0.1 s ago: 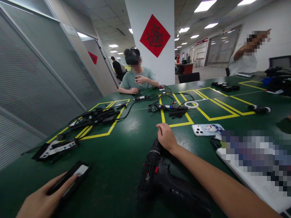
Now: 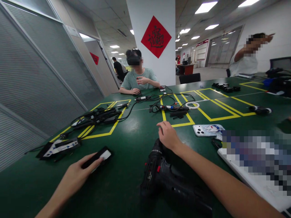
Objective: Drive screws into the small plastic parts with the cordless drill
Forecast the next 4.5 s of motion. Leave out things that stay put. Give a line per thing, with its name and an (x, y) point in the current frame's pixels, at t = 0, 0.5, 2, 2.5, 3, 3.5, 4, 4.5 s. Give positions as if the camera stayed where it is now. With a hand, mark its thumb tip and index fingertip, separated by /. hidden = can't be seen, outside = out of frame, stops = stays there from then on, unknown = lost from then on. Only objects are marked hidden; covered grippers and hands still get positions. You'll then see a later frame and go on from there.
black cordless drill: (164, 177) (164, 177) (145, 148) (110, 147) (119, 150) (131, 157) (133, 158) (135, 156)
small black plastic part with white label: (97, 159) (151, 126) hidden (143, 128) (150, 127) (156, 124) stops
left hand: (105, 155)/(105, 149) (153, 128)/(150, 120) (143, 165)/(149, 156) (123, 150)/(126, 136) (129, 154)/(134, 137) (138, 162)/(143, 149) (139, 163)/(146, 149) (140, 160)/(146, 149)
right hand: (161, 129)/(157, 126) (160, 146)/(161, 137) (148, 164)/(153, 126) (137, 153)/(132, 127) (149, 130)/(150, 122) (156, 126)/(157, 119) stops

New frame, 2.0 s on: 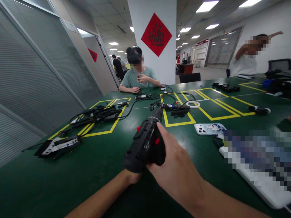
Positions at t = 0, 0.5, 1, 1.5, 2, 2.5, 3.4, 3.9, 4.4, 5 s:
black cordless drill: (150, 145) (114, 144) (123, 148) (135, 155) (137, 155) (139, 154) stops
small black plastic part with white label: hidden (149, 125) (152, 126) (158, 122) stops
left hand: (147, 163)/(152, 154) (127, 148)/(130, 133) (134, 151)/(138, 135) (142, 159)/(146, 147) (143, 160)/(149, 147) (144, 157)/(150, 147) (144, 155)/(149, 146) (144, 155)/(149, 146) (145, 153)/(148, 146) (145, 154)/(148, 149)
right hand: (153, 161)/(158, 123) (142, 151)/(138, 124) (151, 129)/(152, 121) (158, 124)/(158, 117) stops

